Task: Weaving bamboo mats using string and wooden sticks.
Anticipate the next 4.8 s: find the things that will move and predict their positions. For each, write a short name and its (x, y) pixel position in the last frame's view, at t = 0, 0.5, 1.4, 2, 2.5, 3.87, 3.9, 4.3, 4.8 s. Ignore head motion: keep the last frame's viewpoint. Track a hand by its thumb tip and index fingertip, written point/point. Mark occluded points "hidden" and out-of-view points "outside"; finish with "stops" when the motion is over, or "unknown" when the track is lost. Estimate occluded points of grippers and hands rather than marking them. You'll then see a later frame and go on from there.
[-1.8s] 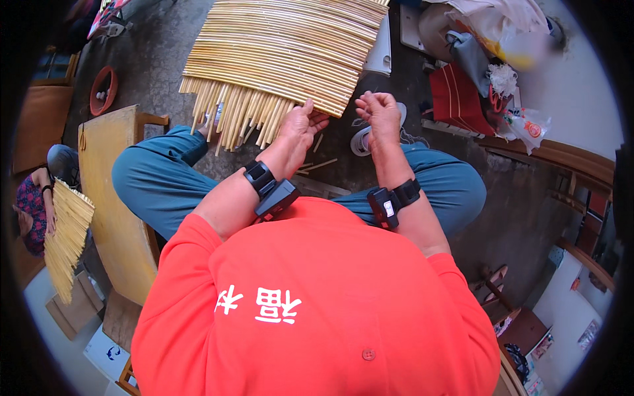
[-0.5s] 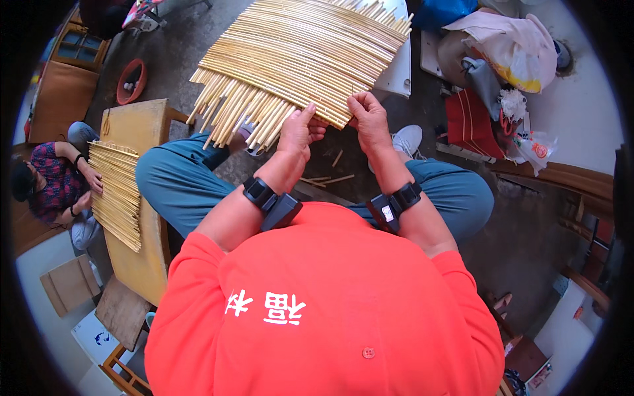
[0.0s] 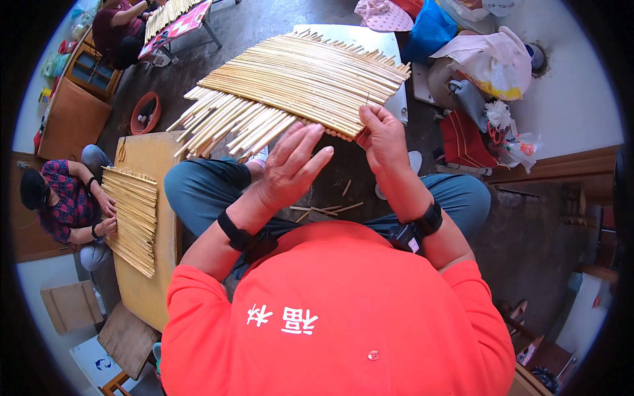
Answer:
woven bamboo stick mat: (297, 87) (307, 88) outside outside (230, 10) (239, 18) (242, 15) (279, 53) (255, 96)
needle with white string: (367, 101) (365, 111) (399, 25) outside hidden (389, 106) (390, 101) (456, 88) (264, 110)
left hand: (317, 152)/(325, 141) (312, 132)/(317, 125) outside outside (145, 3)/outside (154, 44)/(147, 37) (156, 44)/(149, 37) (223, 104)/(218, 91) (251, 151)/(249, 127)
right hand: (364, 105)/(358, 104) (362, 117)/(357, 119) (396, 28)/(391, 32) outside outside (391, 106)/(395, 104) (393, 103)/(397, 102) (465, 59)/(476, 60) (262, 123)/(270, 122)

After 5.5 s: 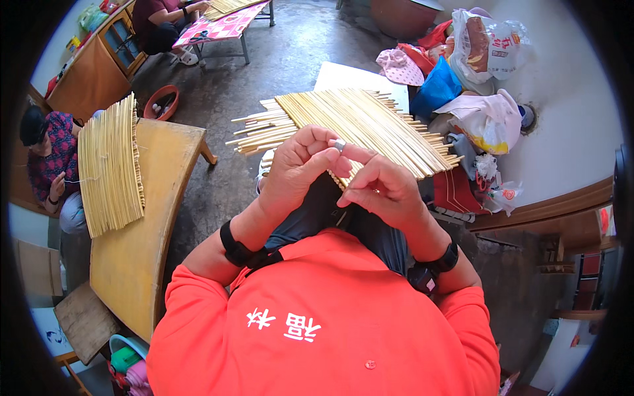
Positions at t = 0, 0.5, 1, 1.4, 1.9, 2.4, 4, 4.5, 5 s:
woven bamboo stick mat: (349, 129) (349, 129) (349, 129) (349, 129) (349, 129) (349, 129) (366, 43) (348, 79) (348, 80)
needle with white string: (342, 204) (347, 220) (344, 227) (340, 226) (342, 219) (421, 193) hidden (334, 105) (289, 77)
left hand: (333, 152)/(335, 142) (338, 166)/(339, 143) (339, 175)/(343, 152) (337, 169)/(342, 155) (339, 166)/(343, 152) (319, 170)/(325, 131) (290, 39)/(288, 24) (280, 97)/(279, 83) (280, 71)/(274, 73)
right hand: (352, 192)/(360, 190) (363, 204)/(371, 198) (361, 211)/(366, 207) (348, 216)/(357, 210) (351, 210)/(359, 204) (442, 180)/(444, 178) unknown

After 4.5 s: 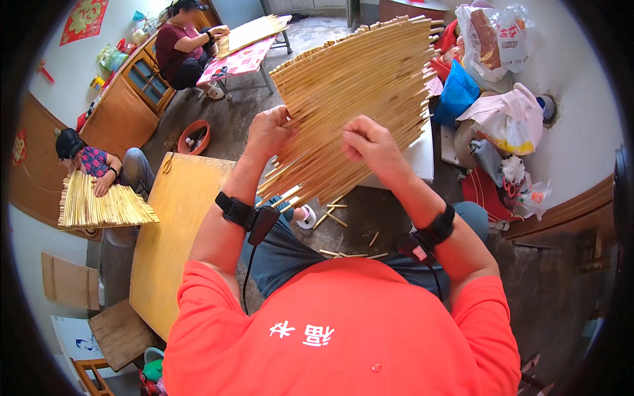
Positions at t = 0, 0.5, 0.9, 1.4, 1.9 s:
needle with white string: (344, 132) (299, 109) (300, 110) (299, 115) (296, 116)
left hand: (297, 128)/(295, 115) (290, 104)/(286, 106) (287, 106)/(286, 110) stops
right hand: (346, 133)/(346, 135) (302, 106)/(304, 108) (303, 108)/(304, 111) (304, 111)/(303, 115) (303, 112)/(301, 116)

